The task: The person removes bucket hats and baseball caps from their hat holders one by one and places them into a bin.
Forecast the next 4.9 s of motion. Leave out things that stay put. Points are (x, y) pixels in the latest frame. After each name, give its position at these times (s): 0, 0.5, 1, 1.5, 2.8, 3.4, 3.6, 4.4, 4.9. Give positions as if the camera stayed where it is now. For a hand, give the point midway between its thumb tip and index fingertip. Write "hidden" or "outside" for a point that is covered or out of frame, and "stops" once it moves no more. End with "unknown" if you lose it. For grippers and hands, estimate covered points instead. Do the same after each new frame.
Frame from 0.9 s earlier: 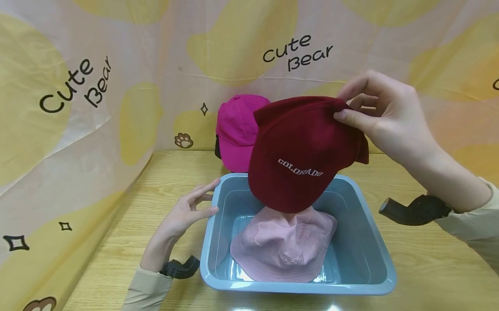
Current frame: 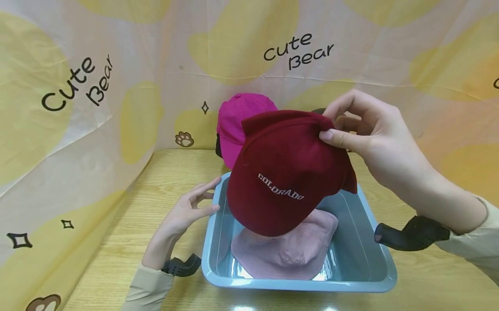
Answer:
maroon Colorado baseball cap: (287, 169) (283, 205) (282, 215) (286, 223) (284, 236) stops
right hand: (318, 130) (300, 165) (302, 182) (317, 196) (314, 216) (306, 219) (301, 227) (305, 237) (301, 218)

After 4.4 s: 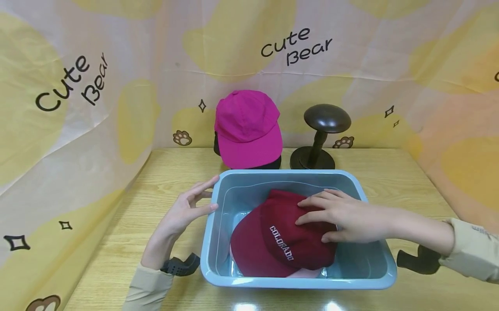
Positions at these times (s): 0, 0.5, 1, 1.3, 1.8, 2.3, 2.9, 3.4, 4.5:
right hand: (306, 233) (301, 214) (299, 198) (295, 189) (285, 172) (282, 156) (280, 136) (277, 118) (259, 100)

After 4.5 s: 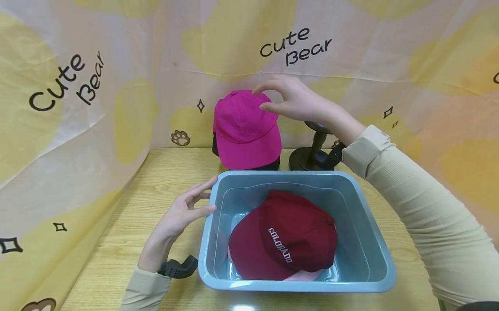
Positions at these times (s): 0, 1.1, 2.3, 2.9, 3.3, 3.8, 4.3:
right hand: (254, 100) (241, 94) (228, 93) unknown

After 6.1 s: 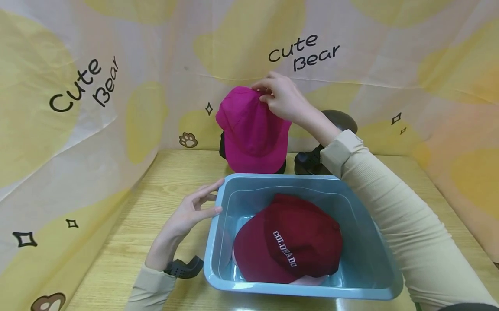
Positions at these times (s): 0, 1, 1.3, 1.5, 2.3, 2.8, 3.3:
magenta baseball cap: (254, 130) (264, 129) (273, 129) (278, 130) (292, 133) (295, 128) (293, 124)
right hand: (253, 91) (262, 90) (270, 88) (276, 90) (297, 94) (302, 91) (301, 85)

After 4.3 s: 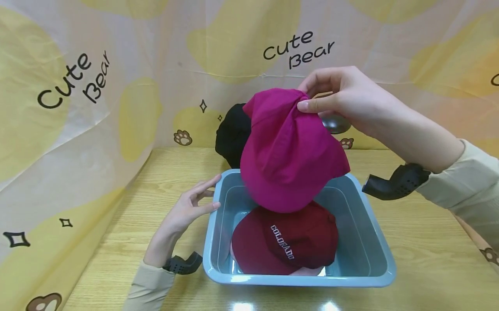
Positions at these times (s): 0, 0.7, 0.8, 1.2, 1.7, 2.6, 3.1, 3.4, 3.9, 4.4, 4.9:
magenta baseball cap: (289, 151) (277, 174) (275, 179) (273, 192) (271, 210) (286, 212) (289, 214) (288, 212) (288, 212) (287, 214) (286, 220)
right hand: (294, 104) (278, 131) (276, 138) (270, 156) (273, 177) (313, 188) (321, 198) (311, 189) (296, 216) (298, 225) (298, 231)

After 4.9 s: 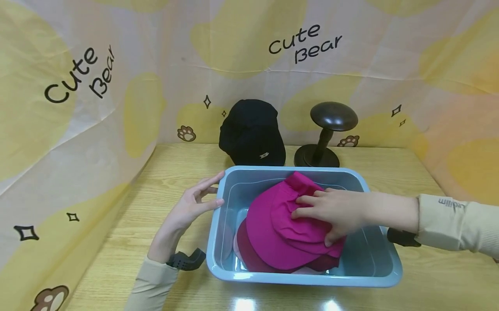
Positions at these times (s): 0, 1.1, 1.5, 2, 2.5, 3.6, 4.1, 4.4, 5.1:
right hand: (305, 233) (307, 233) (310, 228) (305, 205) (288, 183) (260, 139) (252, 130) (249, 125) (242, 127)

